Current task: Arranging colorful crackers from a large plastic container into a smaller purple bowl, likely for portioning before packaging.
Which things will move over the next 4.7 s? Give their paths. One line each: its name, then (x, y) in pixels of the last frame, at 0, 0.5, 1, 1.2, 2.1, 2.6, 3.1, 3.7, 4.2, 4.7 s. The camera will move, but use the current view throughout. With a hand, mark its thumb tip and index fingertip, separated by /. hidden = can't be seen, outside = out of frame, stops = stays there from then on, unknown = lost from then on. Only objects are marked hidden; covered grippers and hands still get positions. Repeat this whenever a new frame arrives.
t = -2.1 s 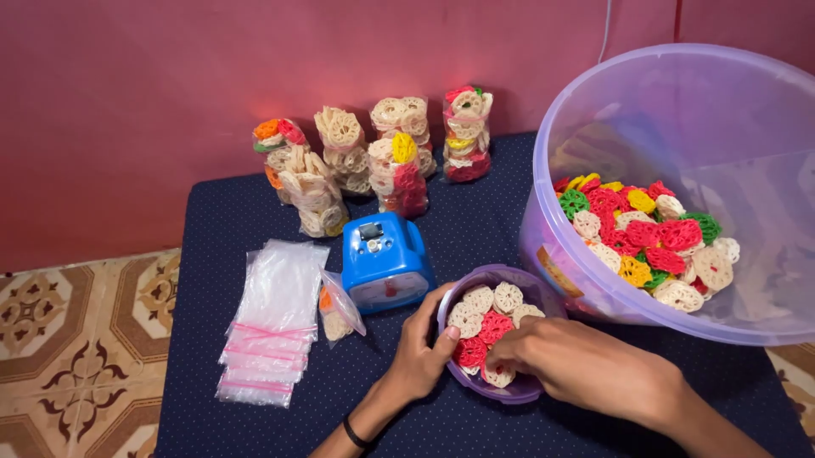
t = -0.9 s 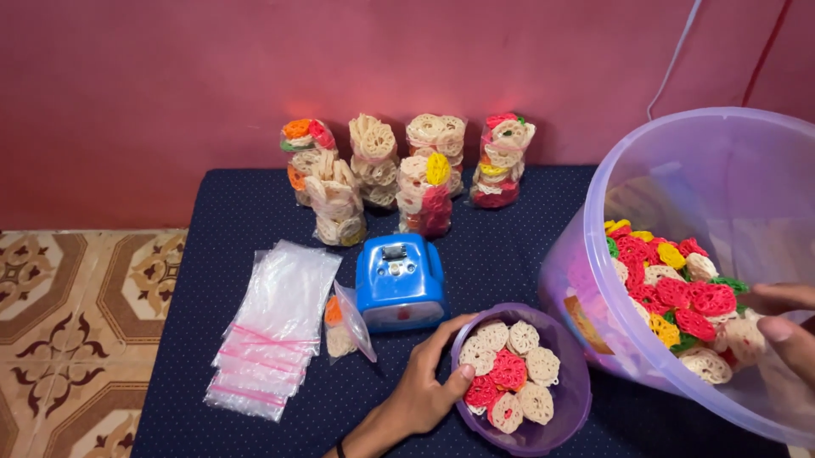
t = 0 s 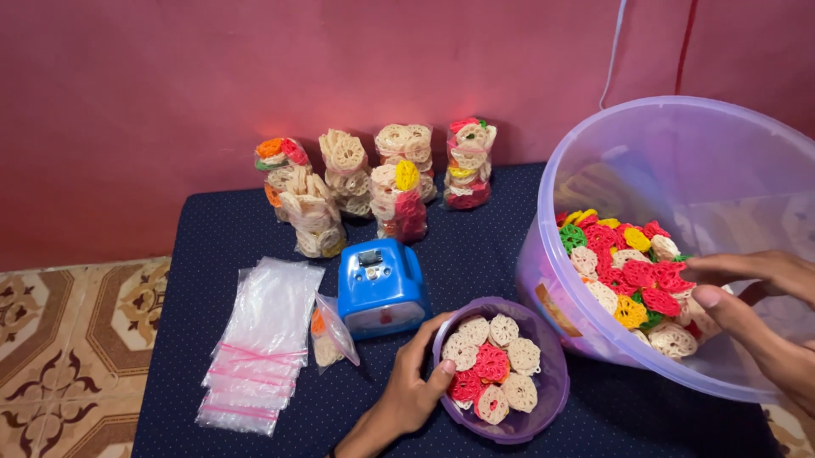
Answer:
right hand: (701, 293)/(688, 270) (699, 300)/(689, 268) (701, 294)/(689, 268) (703, 292)/(687, 272) (701, 288)/(689, 262) (704, 289)/(690, 264) (704, 288)/(691, 263) (736, 301)/(701, 257) (623, 350)/(579, 250) (624, 323)/(603, 294)

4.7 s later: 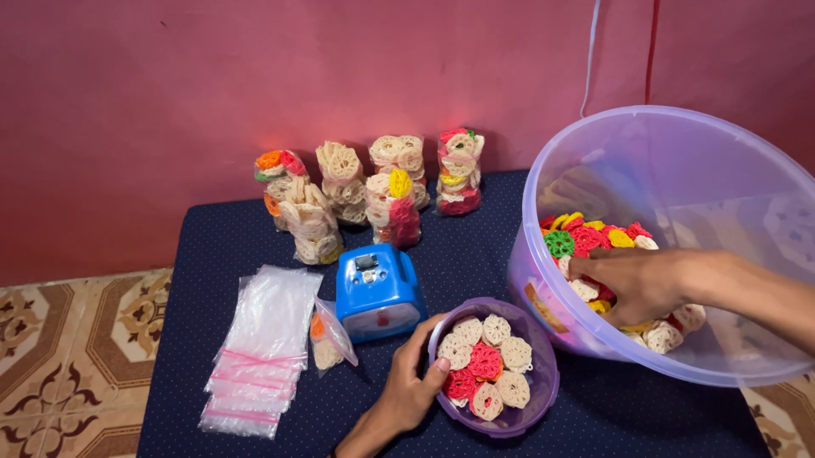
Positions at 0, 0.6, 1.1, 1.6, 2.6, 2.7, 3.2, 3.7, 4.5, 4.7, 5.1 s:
handful of colorful crackers: hidden hidden (597, 291) (598, 286) (736, 269) (736, 270) (733, 270) (746, 280) (750, 277) stops
right hand: (610, 322)/(589, 295) (606, 314)/(570, 287) (624, 325)/(571, 277) (618, 321)/(598, 300) (697, 284)/(729, 251) (698, 285)/(729, 254) (695, 282)/(728, 255) (697, 283)/(727, 261) (745, 265)/(701, 255) (685, 283)/(723, 254) (725, 265)/(729, 256)

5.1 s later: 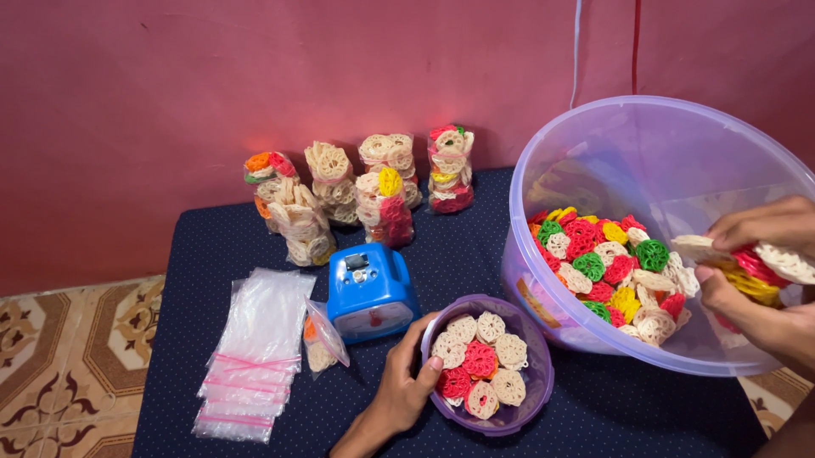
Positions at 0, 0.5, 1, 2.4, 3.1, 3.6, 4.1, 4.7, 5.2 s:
handful of colorful crackers: (746, 266) (765, 270) (770, 266) (757, 265) (755, 262) (760, 261) (758, 259) (763, 257) (768, 260)
right hand: (718, 254)/(723, 245) (702, 264)/(726, 242) (719, 250)/(749, 238) (717, 264)/(742, 238) (712, 266)/(740, 237) (711, 266)/(706, 236) (706, 261)/(692, 241) (708, 251)/(703, 256) (692, 247)/(727, 242)

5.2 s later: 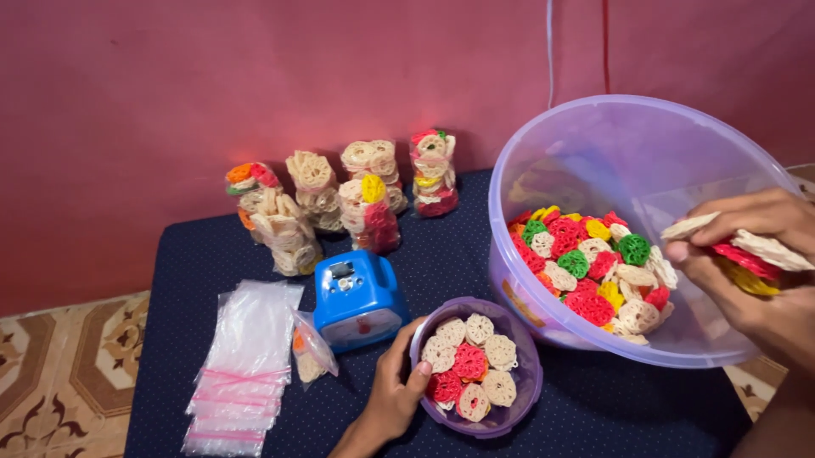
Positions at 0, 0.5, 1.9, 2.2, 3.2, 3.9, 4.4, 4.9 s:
handful of colorful crackers: (742, 253) (741, 264) (730, 274) (727, 274) (724, 274) (730, 258) (731, 263) (725, 254)
right hand: (670, 243)/(703, 237) (646, 295)/(702, 259) (645, 313)/(692, 268) (641, 303)/(690, 271) (698, 354)/(698, 257) (669, 249)/(685, 255) (702, 246)/(702, 263) (771, 228)/(698, 253)

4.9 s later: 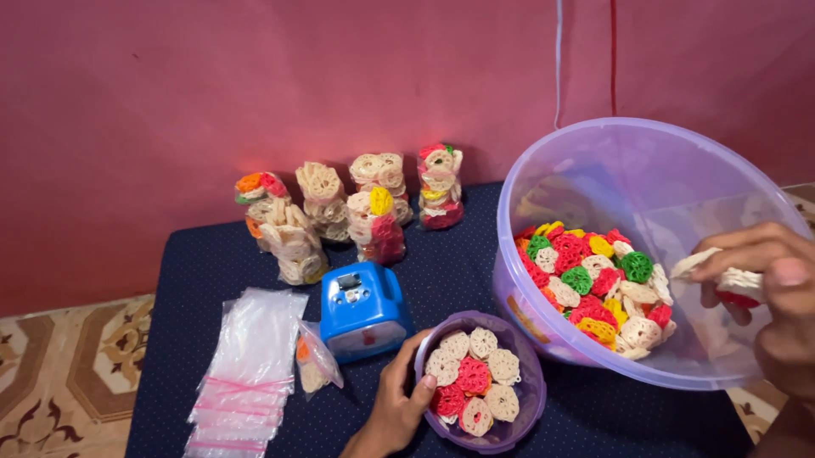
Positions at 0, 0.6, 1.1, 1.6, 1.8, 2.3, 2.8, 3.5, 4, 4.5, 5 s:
handful of colorful crackers: (728, 277) (727, 261) (714, 277) (713, 274) (712, 272) (715, 262) stops
right hand: (774, 254)/(702, 275) (683, 271)/(692, 248) (680, 311)/(689, 265) (729, 304)/(693, 251) (756, 303)/(705, 256) (671, 270)/(688, 246) (681, 264)/(690, 245) (696, 264)/(696, 258) (698, 263)/(697, 255) (696, 263)/(697, 258) (701, 263)/(693, 245)

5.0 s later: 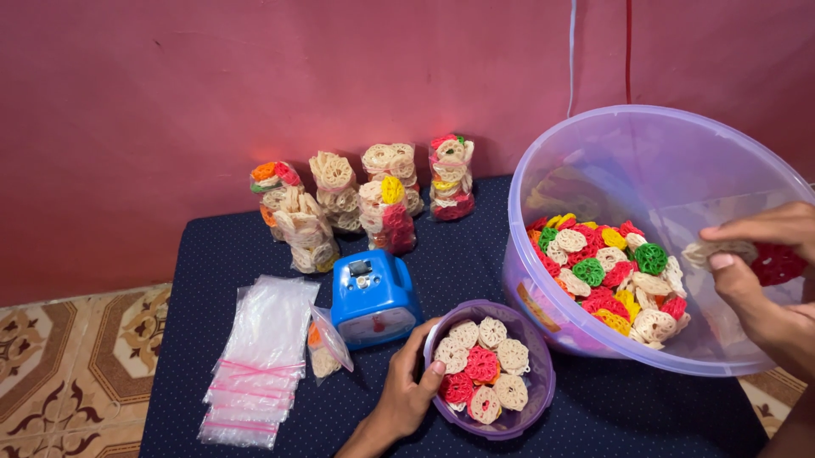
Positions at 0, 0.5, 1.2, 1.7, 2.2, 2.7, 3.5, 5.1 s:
handful of colorful crackers: (728, 256) (731, 262) (717, 255) (708, 257) (709, 263) (708, 262) (660, 282) (509, 390)
right hand: (716, 254)/(707, 236) (728, 258)/(709, 246) (721, 257)/(708, 239) (722, 253)/(713, 243) (728, 252)/(706, 256) (729, 256)/(702, 255) (685, 308)/(678, 275) (503, 393)/(512, 388)

